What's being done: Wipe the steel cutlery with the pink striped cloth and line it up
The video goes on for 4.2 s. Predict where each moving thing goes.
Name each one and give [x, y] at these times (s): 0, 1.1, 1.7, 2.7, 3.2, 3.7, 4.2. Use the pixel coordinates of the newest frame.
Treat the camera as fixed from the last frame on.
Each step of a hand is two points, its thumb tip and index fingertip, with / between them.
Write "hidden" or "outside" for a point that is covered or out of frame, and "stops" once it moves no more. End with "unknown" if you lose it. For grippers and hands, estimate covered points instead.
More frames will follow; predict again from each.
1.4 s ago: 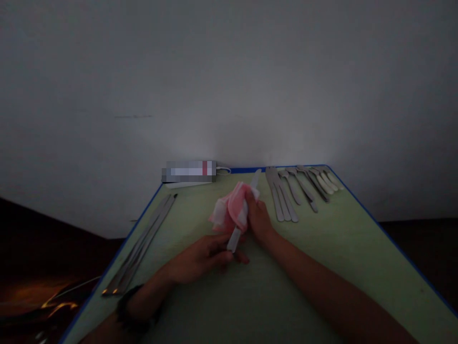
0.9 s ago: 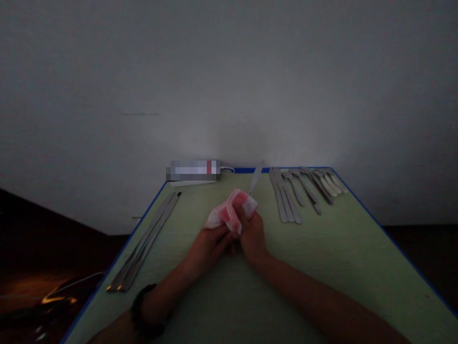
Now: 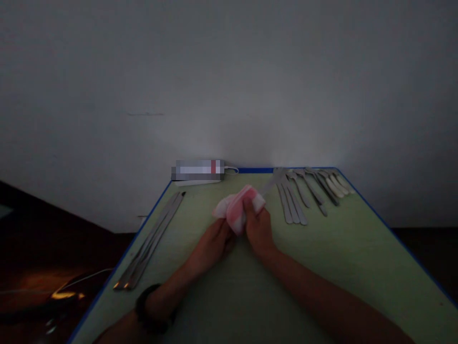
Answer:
pink and white striped cloth: [238, 207] [243, 205] [271, 189] [240, 208] [264, 189] [240, 209] [237, 218]
steel table knife: [254, 202] [249, 206] [256, 215] [247, 207] [251, 217] [220, 190] [243, 197]
left hand: [236, 223]/[237, 237] [244, 228]/[242, 240] [245, 237]/[249, 240] [238, 233]/[239, 239] [241, 239]/[237, 253] [215, 212]/[216, 238] [235, 226]/[235, 250]
right hand: [248, 199]/[244, 211] [253, 194]/[251, 212] [282, 177]/[268, 184] [254, 191]/[247, 207] [283, 170]/[266, 185] [252, 188]/[245, 196] [240, 195]/[238, 201]

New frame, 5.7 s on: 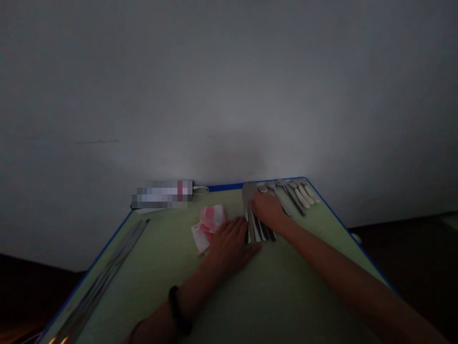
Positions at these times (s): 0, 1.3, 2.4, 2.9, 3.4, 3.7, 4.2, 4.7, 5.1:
pink and white striped cloth: [208, 226] [208, 226] [208, 226] [208, 226] [208, 226] [210, 231] [219, 243] [224, 245] [229, 237]
steel table knife: [112, 275] [112, 275] [123, 269] [119, 271] [127, 263] [133, 257] [181, 258] [180, 264] [186, 269]
left hand: [258, 247]/[250, 225] [205, 249]/[209, 237] [129, 256]/[124, 255] [131, 270]/[119, 278] unknown
right hand: [254, 202]/[255, 204] [236, 243]/[229, 222] [199, 252]/[197, 232] [200, 251]/[197, 232] [200, 249]/[196, 232] [202, 248]/[202, 228] [213, 255]/[220, 244] [227, 231]/[224, 223] [229, 221]/[229, 211]

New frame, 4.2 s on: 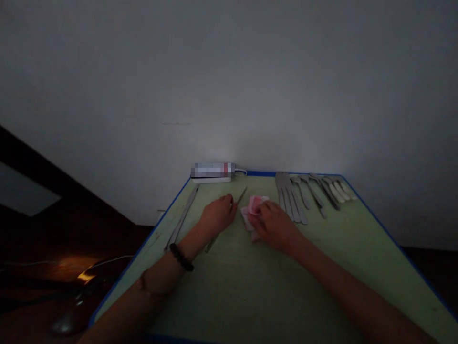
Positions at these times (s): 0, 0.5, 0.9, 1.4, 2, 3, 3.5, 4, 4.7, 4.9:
pink and white striped cloth: [255, 214] [256, 219] [263, 211] [294, 178] [243, 185] [265, 185] [248, 201] [284, 176] [263, 185] [258, 187]
steel table knife: [227, 217] [226, 221] [230, 225] [252, 195] [250, 193] [268, 195] [261, 190] [270, 199] [270, 198] [259, 195]
left hand: [237, 205]/[232, 206] [223, 227]/[217, 228] [219, 242]/[211, 246] [251, 214]/[254, 220] [247, 210]/[251, 215] [256, 229]/[260, 238] [252, 222]/[253, 230] [252, 227]/[250, 240] [254, 228]/[250, 242] [248, 221]/[249, 231]
right hand: [251, 219]/[255, 215] [261, 207]/[259, 201] [267, 196]/[266, 189] [318, 154]/[310, 159] [273, 180]/[262, 187] [271, 180]/[263, 186] [253, 201]/[248, 219] [292, 173]/[279, 186] unknown

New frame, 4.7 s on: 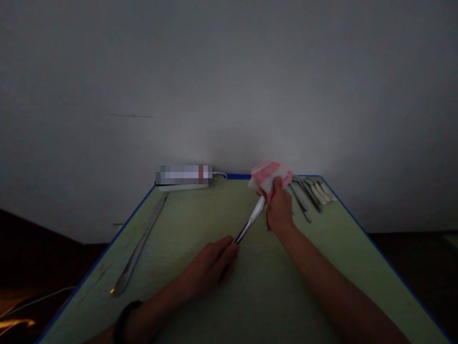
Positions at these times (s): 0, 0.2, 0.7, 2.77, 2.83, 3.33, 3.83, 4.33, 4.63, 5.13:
pink and white striped cloth: [247, 190] [241, 193] [227, 210] [260, 183] [254, 190] [226, 210] [233, 210] stops
steel table knife: [257, 210] [244, 208] [237, 212] [244, 215] [244, 215] [237, 211] [242, 212] stops
left hand: [238, 246]/[234, 262] [231, 237]/[232, 248] [225, 237]/[228, 243] [224, 232]/[221, 258] [224, 232]/[223, 257] [230, 239]/[231, 250] [228, 237]/[233, 240] [230, 240]/[233, 244] stops

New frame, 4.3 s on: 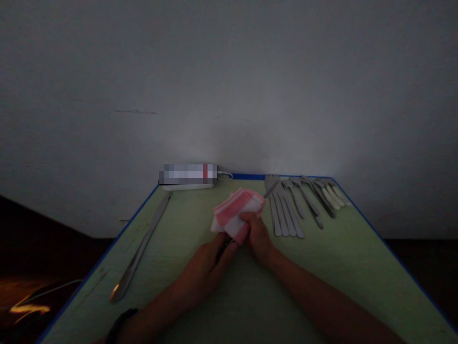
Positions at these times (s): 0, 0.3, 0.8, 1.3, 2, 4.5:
pink and white striped cloth: [237, 212] [237, 212] [236, 212] [236, 211] [237, 212] [264, 188]
left hand: [236, 245]/[238, 249] [236, 246]/[238, 250] [236, 245]/[238, 250] [236, 245]/[238, 250] [237, 247]/[241, 248] [229, 235]/[234, 259]
right hand: [242, 215]/[237, 220] [243, 216]/[237, 219] [243, 216]/[237, 219] [243, 215]/[239, 220] [243, 215]/[239, 221] [276, 181]/[268, 181]

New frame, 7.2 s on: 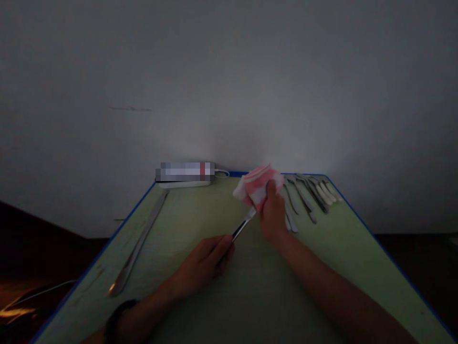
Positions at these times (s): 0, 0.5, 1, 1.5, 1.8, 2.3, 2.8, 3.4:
pink and white striped cloth: hidden [239, 198] [225, 215] [270, 175] [228, 212] [232, 210] [251, 185] [224, 214]
steel table knife: [250, 215] [248, 211] [244, 204] [255, 213] [244, 203] [240, 213] stops
left hand: [232, 237]/[227, 262] [237, 256]/[245, 260] [231, 241]/[228, 264] [232, 249]/[226, 271] [226, 228]/[225, 246] [230, 244]/[232, 240] [233, 246]/[229, 251] [232, 243]/[235, 247]

